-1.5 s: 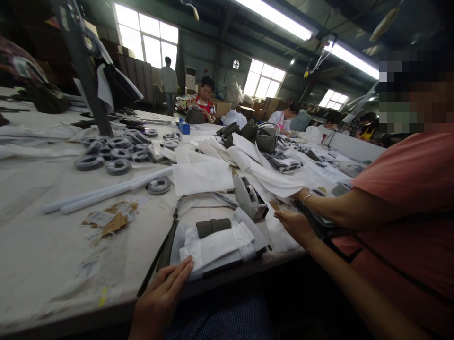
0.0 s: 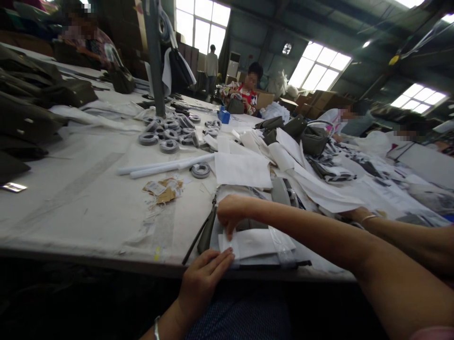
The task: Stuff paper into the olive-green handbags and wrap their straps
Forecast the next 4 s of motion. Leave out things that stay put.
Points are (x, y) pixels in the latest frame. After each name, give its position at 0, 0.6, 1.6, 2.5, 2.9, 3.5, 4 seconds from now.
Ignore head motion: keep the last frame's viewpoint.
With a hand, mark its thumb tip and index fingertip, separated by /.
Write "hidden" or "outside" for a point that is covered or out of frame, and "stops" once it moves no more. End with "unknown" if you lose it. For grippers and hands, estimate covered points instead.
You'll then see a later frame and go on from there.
olive-green handbag wrapped in white paper: (252, 242) (252, 242) (252, 242) (244, 220) (241, 221) (235, 222) (232, 222)
coiled wrapped shoulder strap: (201, 170) (201, 170) (201, 170) (201, 170) (202, 171) (219, 178) (241, 187)
left hand: (219, 264)/(233, 255) (221, 265)/(234, 255) (209, 264)/(219, 250) (196, 215)/(200, 202) (208, 174)/(207, 171) unknown
right hand: (229, 236)/(230, 226) (229, 211)/(229, 209) (284, 225)/(282, 217) (296, 213)/(289, 200) unknown

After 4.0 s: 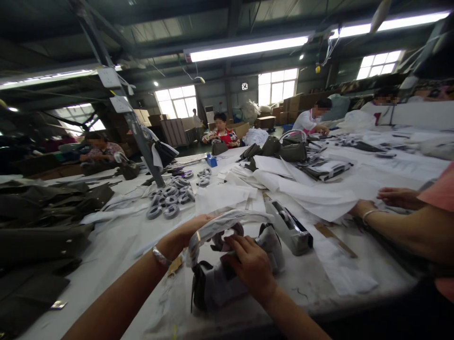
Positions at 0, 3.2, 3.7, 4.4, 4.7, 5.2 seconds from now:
olive-green handbag wrapped in white paper: (234, 272) (226, 277) (226, 279) (227, 279) (227, 276) (228, 275)
coiled wrapped shoulder strap: (228, 234) (208, 241) (215, 242) (220, 236) (222, 235) (224, 236)
left hand: (224, 229)/(222, 236) (199, 234)/(196, 226) (210, 240)/(209, 229) (211, 244)/(214, 234) (210, 244)/(190, 223) (209, 243)/(202, 228)
right hand: (227, 253)/(224, 240) (309, 243)/(304, 239) (234, 254)/(228, 247) (218, 251)/(208, 253) (216, 246)/(212, 255) (233, 243)/(222, 247)

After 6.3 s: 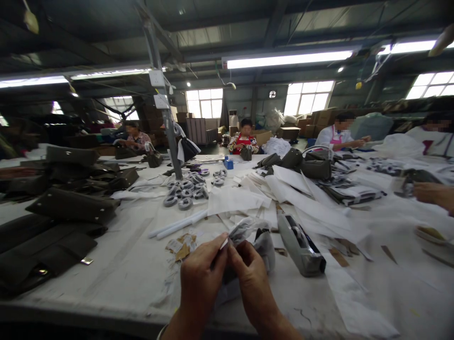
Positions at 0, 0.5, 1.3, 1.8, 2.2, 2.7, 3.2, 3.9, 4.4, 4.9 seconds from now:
olive-green handbag wrapped in white paper: (234, 274) (235, 272) (239, 262) (240, 264) (240, 263) (240, 265) (239, 264) (232, 268) (232, 262) (237, 266)
left hand: (224, 248)/(227, 236) (223, 257)/(227, 232) (224, 250)/(215, 238) (225, 253)/(216, 240) (225, 249)/(217, 239) (227, 252)/(218, 240) (228, 252)/(219, 239) (233, 256)/(228, 243) (232, 258)/(234, 245) (233, 260)/(233, 246)
right hand: (228, 246)/(228, 251) (230, 248)/(227, 245) (298, 237)/(296, 237) unknown

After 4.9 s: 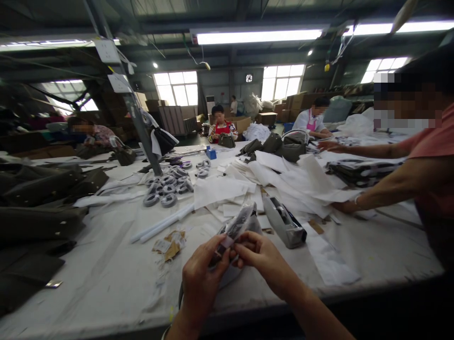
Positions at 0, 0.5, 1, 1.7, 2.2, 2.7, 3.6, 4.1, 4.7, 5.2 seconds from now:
olive-green handbag wrapped in white paper: (228, 257) (230, 257) (228, 257) (231, 258) (231, 265) (237, 264) (223, 272) (223, 276) (221, 288) (221, 290)
left hand: (225, 252)/(223, 238) (223, 252)/(220, 238) (222, 250)/(218, 237) (222, 249)/(216, 236) (234, 260)/(232, 245) (159, 265)/(161, 259) (175, 265)/(170, 266) (175, 257)/(173, 252) (177, 258)/(171, 258) (174, 252)/(171, 254)
right hand: (233, 244)/(232, 241) (234, 243)/(233, 240) (232, 241)/(232, 232) (239, 246)/(236, 233) (231, 247)/(234, 226) (251, 249)/(263, 224) (250, 293)/(246, 275) (248, 298)/(241, 283) (223, 291)/(208, 288) (224, 295)/(208, 293)

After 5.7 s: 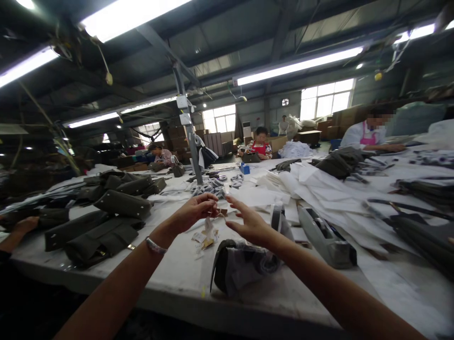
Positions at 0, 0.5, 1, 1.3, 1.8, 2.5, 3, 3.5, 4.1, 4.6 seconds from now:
white hang tag with string: (209, 225) (218, 235) (226, 241) (225, 245) (245, 240) (252, 242) (267, 260) (264, 311) (247, 277) (244, 272)
left hand: (215, 203)/(216, 202) (231, 211)/(232, 208) (240, 217)/(243, 217) (242, 217)/(245, 220) (235, 202)/(234, 199) (244, 196)/(246, 190) (260, 208)/(261, 203) (244, 236)/(246, 233) (242, 243)/(244, 242) (243, 245)/(245, 242)
right hand: (227, 223)/(224, 198) (243, 215)/(241, 203) (252, 219)/(246, 200) (257, 218)/(247, 205) (264, 218)/(256, 207) (267, 240)/(261, 221) (266, 234)/(263, 224) (245, 267)/(244, 275) (239, 248)/(237, 249) (243, 245)/(240, 250)

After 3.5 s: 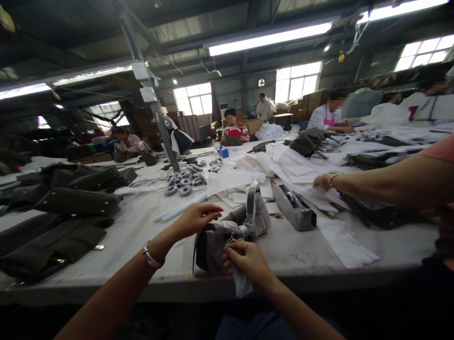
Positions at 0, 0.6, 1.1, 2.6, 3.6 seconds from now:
white hang tag with string: (242, 280) (226, 254) (223, 251) (223, 245) (216, 246)
left hand: (221, 218)/(224, 215) (220, 224)/(223, 224) (221, 226)/(224, 223) (214, 213)/(217, 204) (221, 223)/(225, 204)
right hand: (224, 246)/(224, 253) (218, 230)/(216, 230) (222, 226)/(219, 231) (232, 243)/(230, 236) (220, 225)/(223, 197)

